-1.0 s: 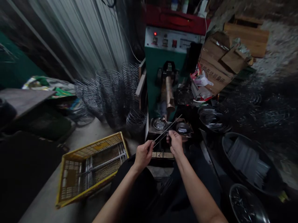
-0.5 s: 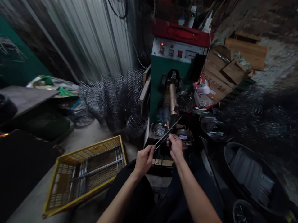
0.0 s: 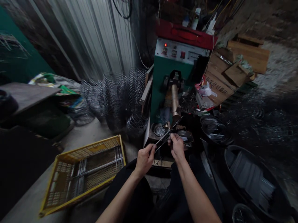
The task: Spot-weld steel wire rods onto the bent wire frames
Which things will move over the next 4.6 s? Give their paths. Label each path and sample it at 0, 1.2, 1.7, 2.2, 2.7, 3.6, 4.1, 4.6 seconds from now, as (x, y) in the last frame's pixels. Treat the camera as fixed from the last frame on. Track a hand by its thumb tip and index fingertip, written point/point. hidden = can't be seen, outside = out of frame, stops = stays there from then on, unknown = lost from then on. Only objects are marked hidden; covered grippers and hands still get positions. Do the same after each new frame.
rectangular wire frame: (167, 135) (170, 134) (165, 145) (51, 168) hidden hidden hidden hidden
rectangular wire frame: hidden hidden hidden hidden hidden (156, 172) (164, 150) (156, 211)
left hand: (155, 147)/(157, 148) (158, 138)/(158, 143) (150, 150)/(150, 152) (42, 181)/(52, 178) outside (146, 169)/(144, 170) (130, 185)/(129, 182) outside
right hand: (171, 134)/(171, 137) (175, 129)/(175, 134) (161, 180)/(162, 183) (170, 194)/(171, 195) (189, 180)/(189, 179) unknown

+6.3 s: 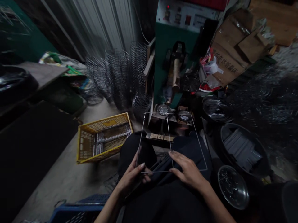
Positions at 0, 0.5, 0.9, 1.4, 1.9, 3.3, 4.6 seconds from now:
rectangular wire frame: (170, 141) (171, 137) (173, 134) (174, 133) (171, 112) (166, 89) (178, 119)
straight steel rod: (169, 139) (171, 134) (174, 132) (174, 132) (171, 111) (166, 89) hidden
left hand: (146, 163)/(139, 151) (145, 161)/(138, 147) (146, 160)/(139, 146) (148, 158)/(141, 142) (150, 132)/(144, 119) (150, 103)/(144, 96) (171, 122)/(168, 125)
right hand: (172, 170)/(168, 153) (176, 168)/(170, 151) (179, 167)/(172, 150) (180, 164)/(174, 148) (173, 134)/(172, 121) (185, 97)/(190, 93) (225, 179)/(224, 182)

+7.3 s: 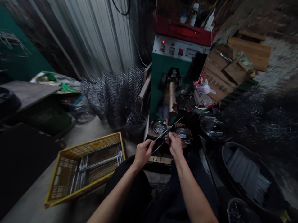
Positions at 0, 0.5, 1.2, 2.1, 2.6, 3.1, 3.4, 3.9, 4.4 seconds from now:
rectangular wire frame: (167, 133) (165, 131) (167, 130) (166, 133) (75, 154) hidden hidden hidden hidden
rectangular wire frame: hidden hidden hidden hidden hidden hidden outside (138, 211) (161, 153)
left hand: (154, 142)/(155, 146) (153, 141)/(154, 144) (155, 138)/(155, 142) (155, 136)/(154, 140) (48, 173)/(55, 173) (87, 195)/(82, 205) outside (122, 208)/(114, 216) (151, 162)/(150, 164)
right hand: (169, 133)/(169, 135) (168, 131)/(168, 133) (169, 129)/(169, 131) (163, 166)/(164, 169) (169, 197)/(166, 191) (189, 189)/(187, 182) (195, 176)/(194, 170) (238, 201)/(243, 205) (235, 214)/(235, 219)

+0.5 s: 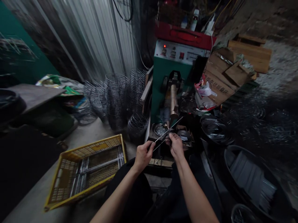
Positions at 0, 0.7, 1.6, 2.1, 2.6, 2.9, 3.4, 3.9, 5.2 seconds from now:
rectangular wire frame: (167, 134) (169, 132) (167, 136) (77, 156) hidden hidden hidden hidden hidden
rectangular wire frame: hidden hidden hidden hidden hidden outside (139, 216) (162, 156) hidden
left hand: (155, 143)/(155, 147) (157, 140)/(157, 144) (156, 138)/(155, 143) (50, 176)/(57, 176) (88, 198)/(82, 209) outside (123, 213)/(115, 221) (153, 165)/(151, 167) unknown
right hand: (169, 133)/(170, 136) (171, 131)/(171, 134) (165, 169)/(166, 173) (170, 202)/(168, 196) (191, 194)/(189, 187) (198, 180)/(196, 174) (242, 207)/(248, 212) (239, 221)/outside (238, 170)/(244, 178)

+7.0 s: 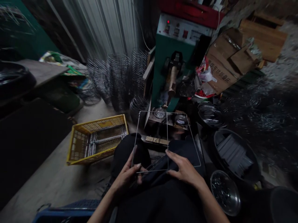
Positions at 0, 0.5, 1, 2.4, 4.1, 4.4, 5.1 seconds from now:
rectangular wire frame: (167, 140) (168, 137) (169, 136) (164, 93) hidden (178, 126) (175, 124)
straight steel rod: (168, 139) (168, 136) (168, 135) (163, 92) hidden hidden hidden
left hand: (141, 164)/(136, 149) (142, 162)/(137, 146) (143, 161)/(137, 145) (148, 106)/(143, 98) unknown
right hand: (170, 172)/(166, 151) (172, 169)/(167, 149) (174, 168)/(167, 148) (170, 108)/(171, 102) unknown

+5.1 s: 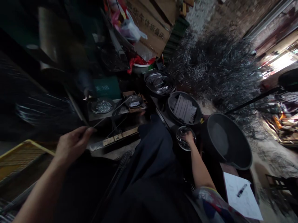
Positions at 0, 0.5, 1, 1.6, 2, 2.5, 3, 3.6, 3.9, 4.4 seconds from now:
rectangular wire frame: (114, 118) (107, 121) (121, 125) (98, 117) (88, 115) (80, 109) (74, 109) (73, 109) (77, 103) (78, 103)
short metal pin: hidden hidden (167, 117) (102, 118) (92, 116) (86, 110) (80, 105) (81, 105) (85, 103) (83, 101)
left hand: (90, 130)/(95, 132) (90, 133)/(93, 135) (105, 131)/(105, 137) (78, 143)/(85, 145) (72, 142)/(81, 142) (65, 136)/(75, 135) (59, 132)/(70, 132) (57, 131)/(69, 131) (58, 127)/(70, 129) (62, 120)/(73, 122)

